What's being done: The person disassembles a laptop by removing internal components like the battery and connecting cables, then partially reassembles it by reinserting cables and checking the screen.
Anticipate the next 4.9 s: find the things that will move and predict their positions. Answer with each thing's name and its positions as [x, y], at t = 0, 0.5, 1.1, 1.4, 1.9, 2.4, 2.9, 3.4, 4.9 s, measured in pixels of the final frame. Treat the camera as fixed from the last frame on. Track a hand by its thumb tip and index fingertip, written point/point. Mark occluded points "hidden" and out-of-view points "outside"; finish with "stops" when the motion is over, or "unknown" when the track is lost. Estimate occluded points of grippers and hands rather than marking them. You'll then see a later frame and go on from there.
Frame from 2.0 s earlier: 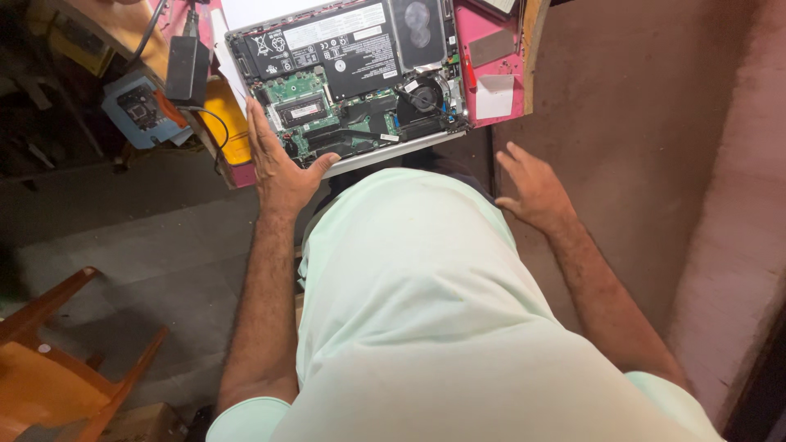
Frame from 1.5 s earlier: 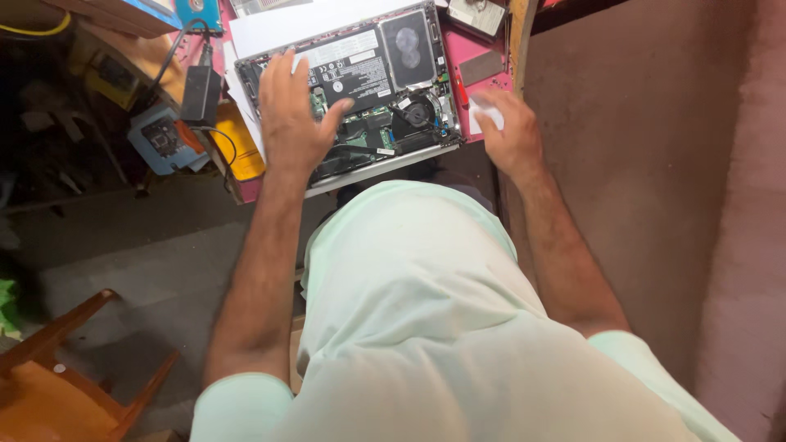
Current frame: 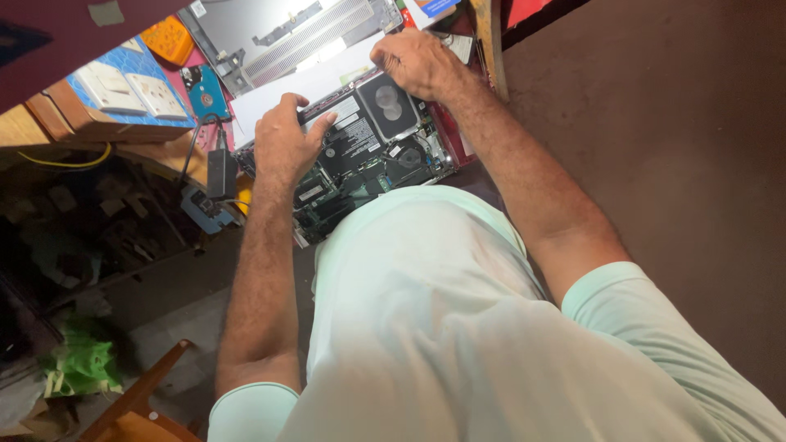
gray laptop with bottom cover off: [351, 150] [344, 155] [341, 187] [331, 180] [333, 177] [336, 176] [337, 175] [334, 177] [348, 176]
left hand: [334, 121]/[302, 113] [337, 156]/[310, 146] [349, 241]/[336, 241] [343, 254]/[339, 239] [333, 246]/[327, 229] [333, 247]/[329, 231] [335, 249]/[324, 234] [272, 289]/[269, 247] [231, 251]/[286, 242]
right hand: [372, 55]/[380, 55] [399, 28]/[390, 53] [374, 42]/[380, 54] [378, 48]/[375, 47] [448, 184]/[427, 163] [431, 179]/[420, 169] [438, 177]/[424, 159] [444, 181]/[433, 159] [441, 164]/[438, 162]

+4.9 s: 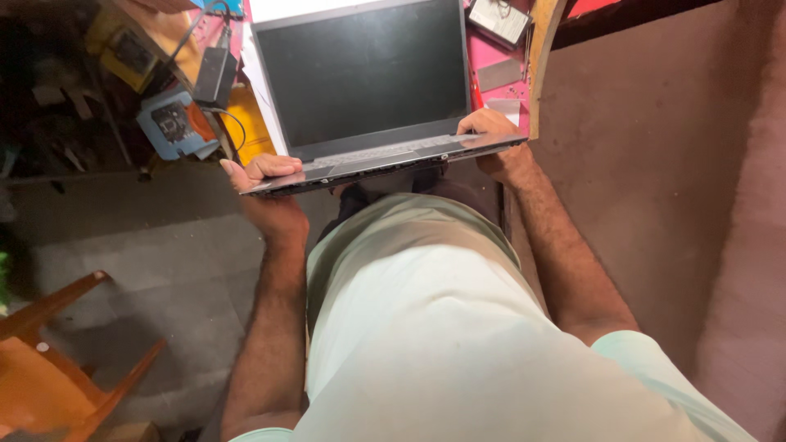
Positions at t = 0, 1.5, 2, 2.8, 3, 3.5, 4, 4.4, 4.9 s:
gray laptop with bottom cover off: [372, 123] [381, 119] [379, 106] stops
black charger cable with yellow-tipped plug: hidden hidden [487, 154] [481, 148] [485, 146] [485, 152] [475, 161] [462, 165] [456, 170]
left hand: [220, 169]/[286, 177] [246, 174]/[284, 165] [334, 206]/[337, 212] [440, 215]/[444, 210] [416, 294]/[444, 255] [405, 247]/[413, 223] [473, 156]/[477, 167] [461, 154]/[459, 163] [454, 159]/[449, 169]
right hand: [467, 139]/[466, 135] [478, 156]/[484, 152] [486, 150]/[483, 144] [482, 150]/[479, 143] [485, 149]/[482, 142] [486, 153]/[483, 147] [477, 164]/[469, 168] [462, 170]/[459, 170] [455, 179]/[463, 173]

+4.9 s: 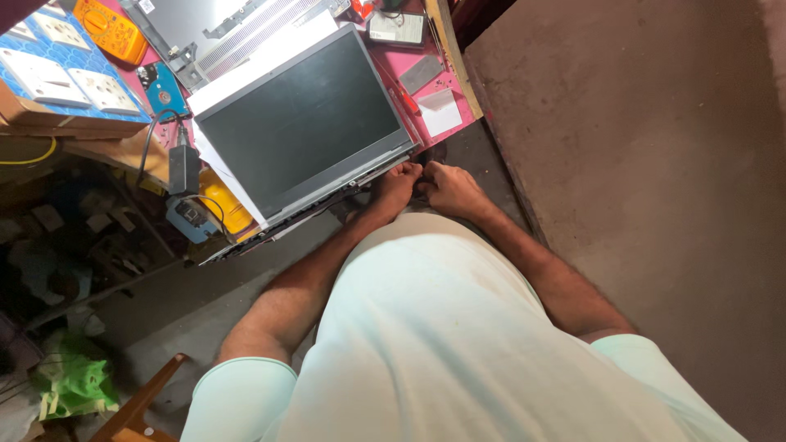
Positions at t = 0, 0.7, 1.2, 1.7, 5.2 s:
black charger cable with yellow-tipped plug: [422, 176] [441, 160] [456, 162] [418, 150] [344, 144]
left hand: [420, 165]/[420, 175] [419, 164]/[423, 163] [330, 227]/[286, 202] [261, 113]/[242, 122] unknown
right hand: [420, 186]/[427, 177] [441, 166]/[439, 165] [458, 137]/[460, 167] [387, 150]/[393, 147] [329, 138]/[331, 136]

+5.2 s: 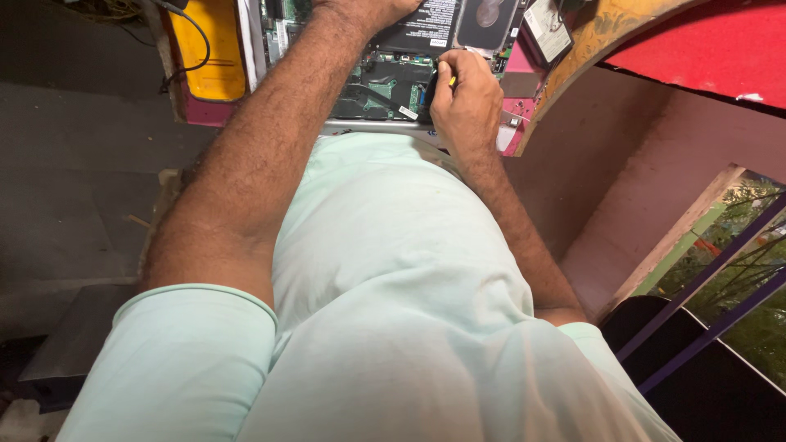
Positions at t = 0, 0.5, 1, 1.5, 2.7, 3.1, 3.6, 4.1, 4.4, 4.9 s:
gray laptop with bottom cover off: hidden hidden [371, 28] [361, 23] [365, 35] [368, 21] [361, 45] [398, 53] [394, 40] [394, 40]
black charger cable with yellow-tipped plug: [452, 81] [475, 93] [528, 151] [502, 137] [531, 66] [535, 62] [521, 42] [542, 112] [511, 159] [490, 162]
right hand: [445, 62]/[445, 62] [461, 95]/[466, 68] [519, 155]/[537, 142] [492, 133]/[495, 120] [516, 59]/[509, 67] [521, 47]/[514, 64] [506, 22]/[505, 39] [538, 111]/[546, 86] [506, 159]/[512, 153] [481, 161]/[485, 156]

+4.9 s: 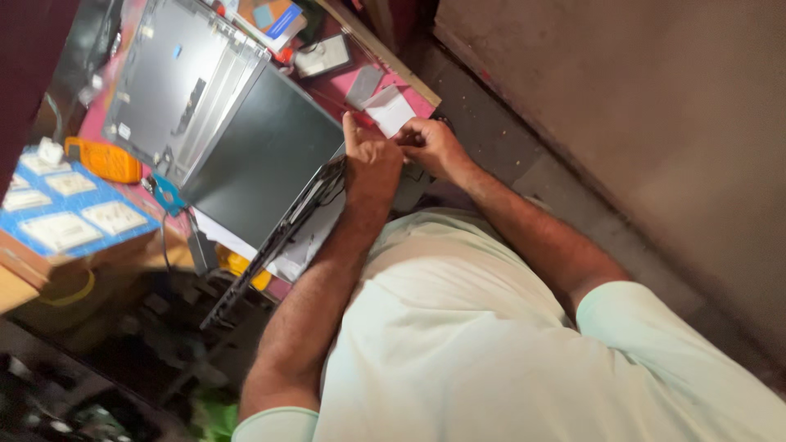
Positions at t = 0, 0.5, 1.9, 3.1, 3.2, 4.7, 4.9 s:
gray laptop with bottom cover off: [276, 184] [279, 183] [282, 194] [291, 194] [291, 194] [243, 229] [245, 230]
left hand: [384, 148]/[377, 158] [395, 154]/[380, 157] [383, 160]/[378, 162] [372, 264]/[369, 259] [364, 278]/[362, 273] [263, 332]/[249, 319] [275, 339]/[254, 323]
right hand: [400, 149]/[399, 142] [403, 157]/[402, 149] [398, 162]/[399, 150] [407, 158]/[393, 142] [408, 157]/[393, 142] [347, 206]/[338, 196] [353, 222]/[342, 208]

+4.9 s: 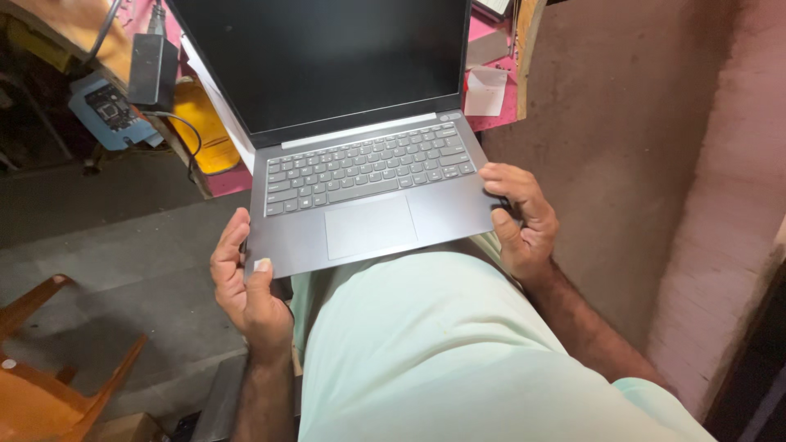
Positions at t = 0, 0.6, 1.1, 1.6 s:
gray laptop with bottom cover off: [350, 120] [354, 131] stops
left hand: [264, 265]/[243, 229] [273, 271]/[264, 233] [279, 275]/[267, 237] [282, 278]/[270, 239]
right hand: [496, 208]/[491, 185] [474, 113]/[480, 95] [450, 113]/[455, 103] [452, 117]/[452, 95]

